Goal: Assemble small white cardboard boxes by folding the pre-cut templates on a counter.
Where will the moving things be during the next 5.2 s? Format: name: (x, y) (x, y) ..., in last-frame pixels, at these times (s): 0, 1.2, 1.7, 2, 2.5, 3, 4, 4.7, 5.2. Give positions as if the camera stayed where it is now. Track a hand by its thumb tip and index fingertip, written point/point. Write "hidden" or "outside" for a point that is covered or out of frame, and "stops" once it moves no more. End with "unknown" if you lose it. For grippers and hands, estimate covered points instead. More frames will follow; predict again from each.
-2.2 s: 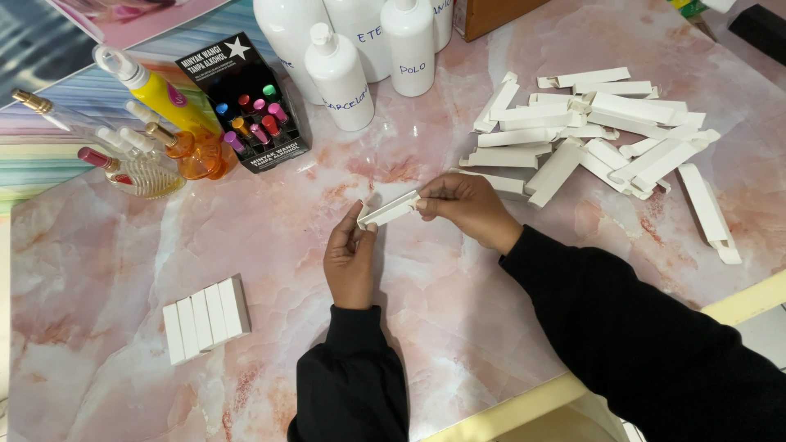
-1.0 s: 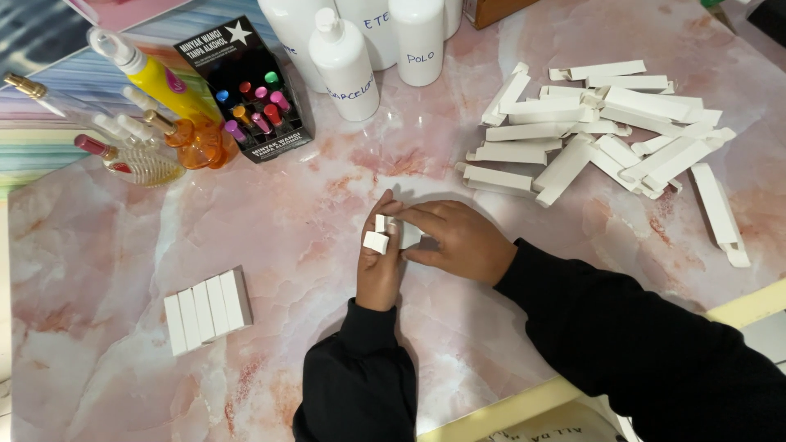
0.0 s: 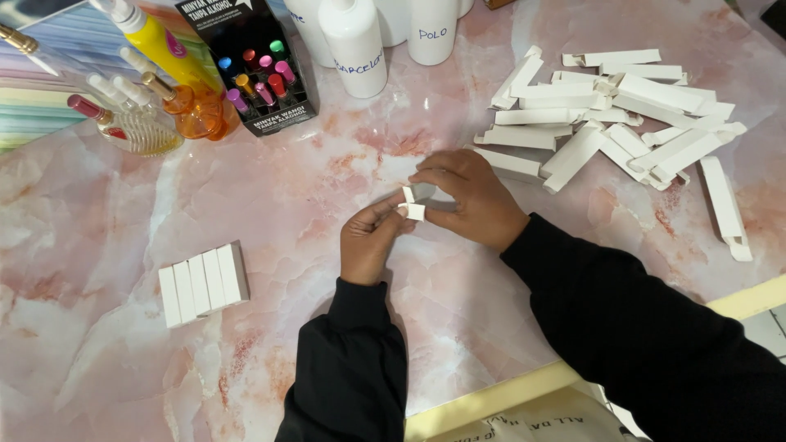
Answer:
small white cardboard box: (415, 201) (393, 198) (390, 188) (398, 181) (402, 187) (401, 207) (402, 207) (408, 201) (412, 212)
left hand: (406, 209)/(401, 191) (380, 188)/(373, 180) (391, 195)/(383, 186) (395, 204)/(387, 181) (405, 207)/(376, 170) (388, 215)/(377, 170) (405, 219)/(366, 174) (417, 213)/(402, 186) (416, 213)/(403, 193)
right hand: (422, 206)/(412, 176) (403, 210)/(398, 196) (408, 195)/(406, 173) (402, 215)/(401, 170) (407, 202)/(399, 183) (410, 208)/(393, 191) (409, 208)/(400, 199) (407, 196)/(406, 168) (417, 190)/(411, 177)

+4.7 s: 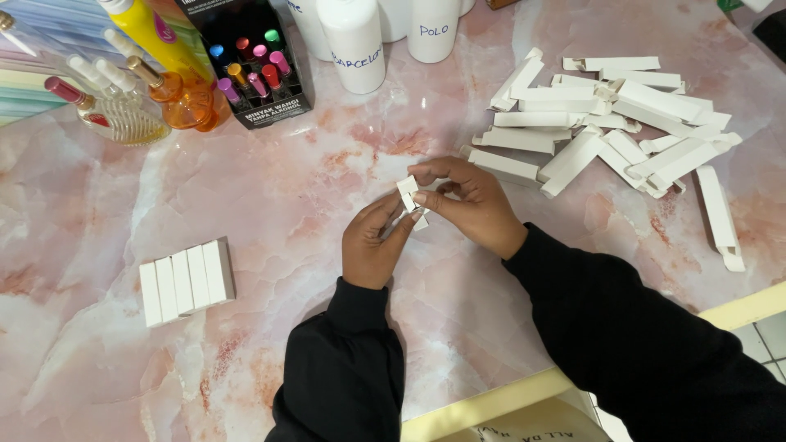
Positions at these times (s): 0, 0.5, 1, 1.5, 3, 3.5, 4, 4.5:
small white cardboard box: (413, 201) (417, 213) (414, 218) (415, 217) (409, 204) (381, 181) (412, 194) (405, 210)
left hand: (422, 214)/(407, 186) (420, 214)/(408, 193) (419, 218)/(394, 187) (423, 217)/(408, 191) (395, 204)/(363, 163) (400, 206)/(375, 178) (381, 205)/(397, 184) (399, 215)/(384, 174)
right hand: (413, 197)/(412, 168) (424, 191)/(417, 177) (418, 210)/(415, 202) (421, 212)/(420, 210) (405, 211)/(401, 187) (410, 214)/(406, 209) (410, 205)/(410, 178) (407, 221)/(399, 196)

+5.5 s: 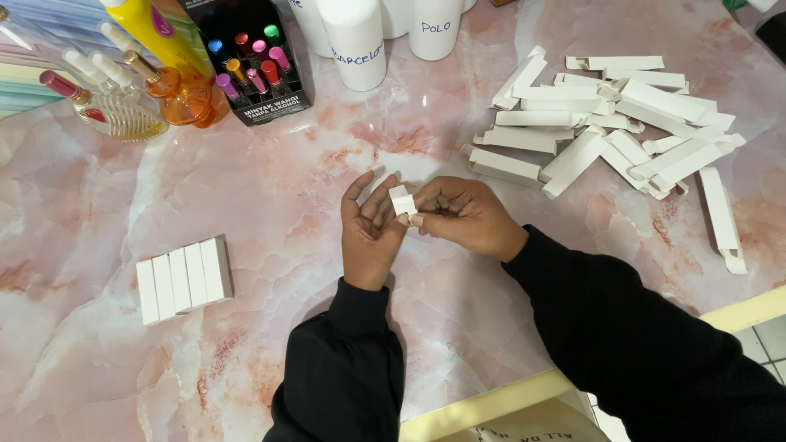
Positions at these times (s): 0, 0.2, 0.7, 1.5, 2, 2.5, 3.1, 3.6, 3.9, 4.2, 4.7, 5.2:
small white cardboard box: (403, 204) (406, 203) (414, 205) (412, 208) (405, 215) (407, 216) (411, 219) (403, 216) (399, 198) (397, 178) (405, 185) (409, 186)
left hand: (407, 220)/(370, 174) (416, 218)/(388, 176) (430, 212)/(417, 188) (419, 211)/(406, 186) (424, 218)/(414, 195) (426, 215)/(421, 191) (431, 223)/(425, 194) (424, 221)/(415, 192) (410, 207)/(373, 163) (369, 193)/(359, 171) (406, 207)/(390, 187) (413, 221)/(394, 184)
right hand: (415, 221)/(410, 209) (422, 215)/(417, 202) (431, 195)/(419, 177) (424, 198)/(418, 186) (421, 209)/(418, 193) (424, 215)/(423, 201) (424, 213)/(423, 187) (413, 207)/(407, 186) (413, 198)/(410, 176) (426, 193)/(421, 170) (426, 169)/(423, 154) (408, 167)/(409, 150)

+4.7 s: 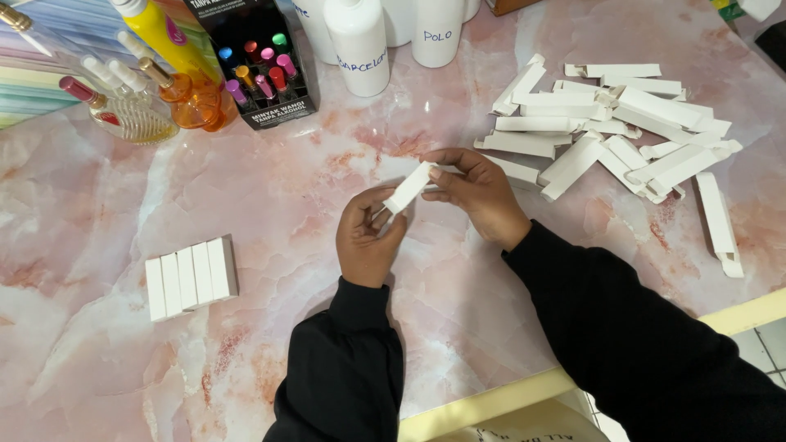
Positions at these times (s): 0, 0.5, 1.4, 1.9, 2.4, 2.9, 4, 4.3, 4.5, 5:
small white cardboard box: (409, 188) (412, 192) (400, 204) (324, 234) (241, 268) (237, 270) (309, 223) stops
small white cardboard box: (570, 166) (570, 166) (570, 166) (570, 166) (570, 166) (570, 166) (570, 166) (570, 166) (567, 149) (534, 163)
left hand: (410, 210)/(395, 190) (417, 224)/(399, 187) (410, 228)/(405, 187) (344, 261)/(347, 235) (275, 289)/(267, 261) (273, 283)/(261, 262) (394, 224)/(391, 195) (499, 209)/(503, 170) (542, 192)/(558, 156) (502, 185)/(498, 145)
right hand: (430, 173)/(427, 158) (413, 170)/(413, 154) (404, 183)/(399, 169) (338, 229)/(327, 207) (261, 254)/(248, 231) (256, 254)/(243, 233) (415, 237)/(404, 206) (518, 211)/(511, 181) (572, 198)/(568, 172) (553, 182)/(554, 160)

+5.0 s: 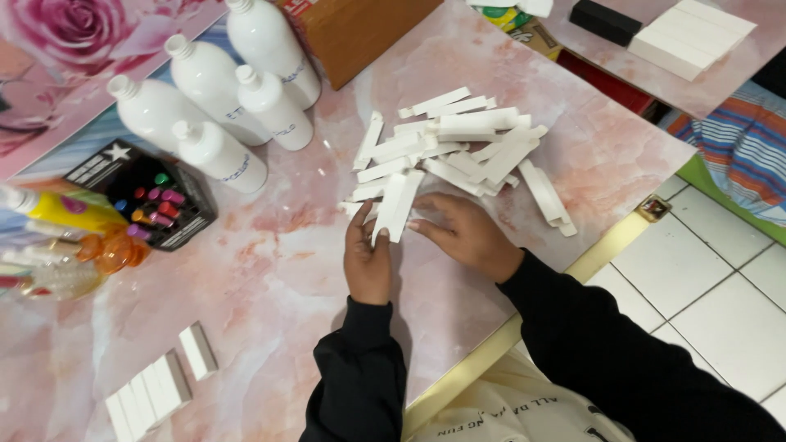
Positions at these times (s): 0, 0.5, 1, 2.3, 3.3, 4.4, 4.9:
small white cardboard box: (395, 206) (293, 234) (287, 245) (279, 254) (281, 252) (299, 253) (284, 257)
left hand: (381, 232)/(362, 200) (294, 262)/(284, 246) (282, 260)/(278, 246) (289, 262)/(259, 237) (283, 259)/(274, 254) (298, 257)/(291, 246) (276, 262)/(271, 248)
right hand: (408, 223)/(406, 201) (291, 241)/(288, 227) (289, 252)/(280, 222) (293, 254)/(285, 245) (301, 258)/(298, 252) (314, 265)/(309, 249) (288, 261)/(282, 243)

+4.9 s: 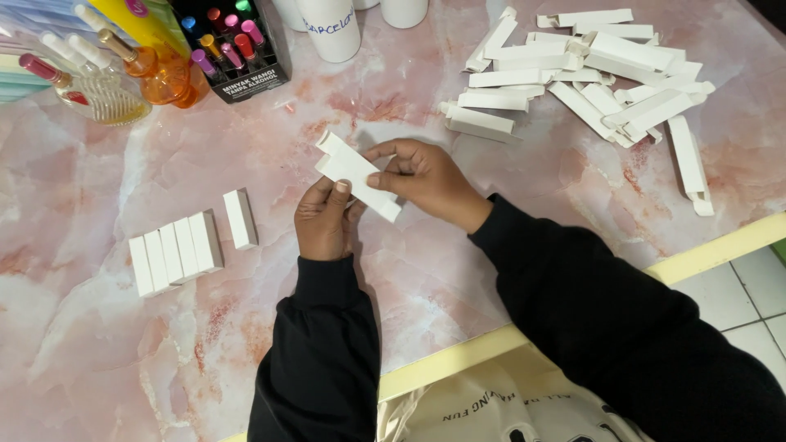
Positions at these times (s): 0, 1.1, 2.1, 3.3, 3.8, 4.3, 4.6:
small white cardboard box: (359, 176) (361, 180) (386, 153) (414, 183) (399, 177) (380, 159) (387, 160)
left hand: (345, 179)/(341, 163) (353, 178)/(347, 172) (381, 172)/(367, 179) (412, 188)/(403, 179) (401, 181)/(387, 164) (364, 172)/(342, 156) (371, 176)/(364, 170)
right hand: (369, 181)/(365, 159) (375, 184)/(367, 165) (409, 156)/(410, 149) (406, 164)/(407, 168) (402, 174)/(401, 172) (412, 156)/(411, 142) (425, 150)/(423, 138)

